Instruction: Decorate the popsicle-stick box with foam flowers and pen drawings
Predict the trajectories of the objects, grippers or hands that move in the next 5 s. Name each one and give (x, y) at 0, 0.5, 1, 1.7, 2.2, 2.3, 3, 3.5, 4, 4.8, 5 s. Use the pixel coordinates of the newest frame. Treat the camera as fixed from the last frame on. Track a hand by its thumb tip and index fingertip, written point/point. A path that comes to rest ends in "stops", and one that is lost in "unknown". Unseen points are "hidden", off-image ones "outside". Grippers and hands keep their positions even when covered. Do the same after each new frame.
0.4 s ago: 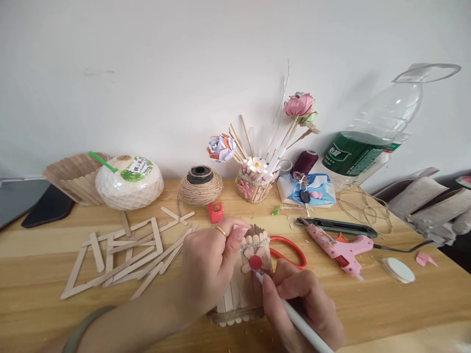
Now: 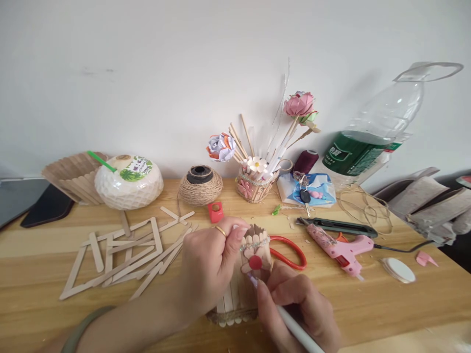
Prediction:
white marker with purple tip: (288, 321) (283, 317) (282, 313) (281, 314) (282, 318) (284, 318) (289, 317) (303, 317) (301, 314) (300, 312) (296, 309)
right hand: (261, 280)/(275, 315) (259, 280)/(266, 307) (256, 276)/(263, 305) (256, 278)/(263, 309) (258, 281)/(267, 314) (259, 281)/(270, 315) (265, 279)/(277, 314) (274, 274)/(290, 310) (273, 272)/(287, 308) (269, 270)/(283, 303) (265, 269)/(277, 298)

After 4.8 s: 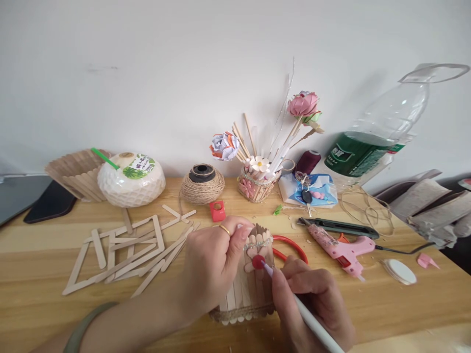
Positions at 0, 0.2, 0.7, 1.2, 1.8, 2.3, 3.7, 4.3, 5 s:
white marker with purple tip: (303, 311) (299, 308) (301, 312) (302, 312) (296, 314) (301, 315) (363, 256) (324, 235) (285, 210)
left hand: (243, 224)/(250, 230) (243, 224)/(250, 231) (245, 224)/(251, 232) (244, 223)/(250, 230) (243, 224)/(249, 230) (243, 223)/(249, 230) (246, 229)/(245, 232) (246, 227)/(249, 226) (257, 226)/(262, 224)
right hand: (272, 269)/(287, 302) (268, 268)/(280, 297) (272, 269)/(284, 303) (274, 271)/(287, 304) (269, 275)/(281, 305) (273, 275)/(286, 307) (333, 223)/(323, 246) (285, 209)/(299, 240) (275, 185)/(275, 227)

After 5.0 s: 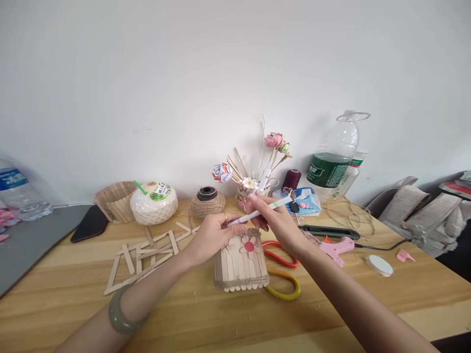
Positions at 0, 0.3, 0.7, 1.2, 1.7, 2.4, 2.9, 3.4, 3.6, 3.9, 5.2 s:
white marker with purple tip: (261, 210) (262, 206) (259, 204) (261, 203) (260, 203) (295, 185) (290, 179) (277, 168) (273, 170) (269, 175) hidden
left hand: (246, 224)/(251, 224) (242, 220)/(249, 225) (242, 221)/(248, 226) (239, 222)/(244, 228) (240, 222)/(245, 227) (238, 221)/(243, 226) (232, 242)/(228, 234) (234, 233)/(229, 233) (235, 221)/(230, 226) (236, 215)/(234, 226) (237, 221)/(240, 225)
right hand: (249, 193)/(255, 221) (250, 195)/(245, 214) (241, 202)/(242, 215) (245, 200)/(245, 217) (239, 203)/(242, 220) (284, 179)/(278, 194) (273, 181)/(273, 184) (264, 176)/(264, 176) (258, 177)/(260, 173) (259, 178)/(261, 174) (255, 177)/(257, 180)

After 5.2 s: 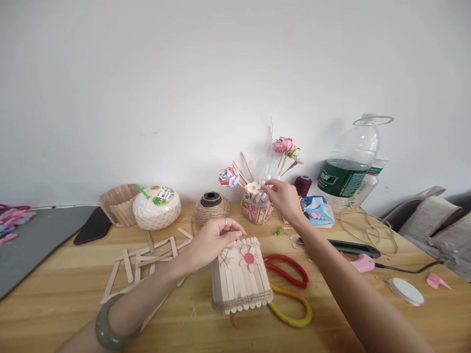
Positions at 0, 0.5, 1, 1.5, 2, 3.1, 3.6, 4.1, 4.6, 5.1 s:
popsicle-stick box: (241, 275) (242, 277) (244, 283) (244, 286) (243, 285) (232, 277) (229, 270) (232, 267) (237, 269) (234, 272)
white marker with yellow tip: (263, 192) (301, 179) (262, 229) (271, 232) (274, 235) hidden (299, 226) (329, 288) (296, 261) (288, 296)
white marker cap: hidden (284, 194) (249, 227) (242, 232) (243, 237) hidden (223, 210) (216, 211) (215, 213) (220, 215)
left hand: (242, 232)/(245, 237) (242, 231)/(245, 238) (247, 234)/(247, 227) (246, 231)/(245, 233) (250, 237)/(245, 246) (244, 233)/(249, 230) (226, 210)/(228, 222) (218, 207)/(222, 225) (214, 212)/(221, 226) (220, 214)/(227, 231)
right hand: (262, 184)/(264, 187) (314, 160)/(311, 163) (254, 225)/(251, 223) (264, 240)/(253, 243) (262, 239)/(257, 247) (253, 230)/(252, 237) (281, 201)/(288, 207) (283, 272)/(279, 253) (256, 245)/(270, 257) (244, 264)/(259, 284)

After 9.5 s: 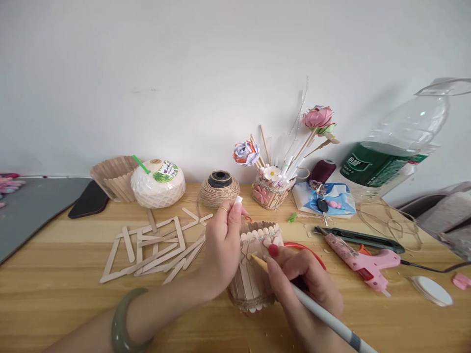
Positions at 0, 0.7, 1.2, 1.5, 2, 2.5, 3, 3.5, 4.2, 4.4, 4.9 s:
popsicle-stick box: (254, 267) (253, 267) (254, 267) (254, 267) (264, 268) (264, 271) (258, 270) (257, 269) (257, 270) (263, 269) (264, 270)
white marker with yellow tip: (314, 307) (311, 310) (312, 308) (315, 310) (393, 277) (348, 312) (309, 315) (301, 311) (305, 313) (354, 311) (359, 310)
right hand: (270, 261)/(291, 292) (266, 263)/(285, 295) (267, 260)/(285, 291) (269, 260)/(289, 292) (345, 223)/(344, 244) (294, 282)/(287, 293) (271, 273)/(292, 306) (268, 269)/(286, 301) (270, 271)/(288, 302) (304, 257)/(314, 282) (294, 251)/(312, 282)

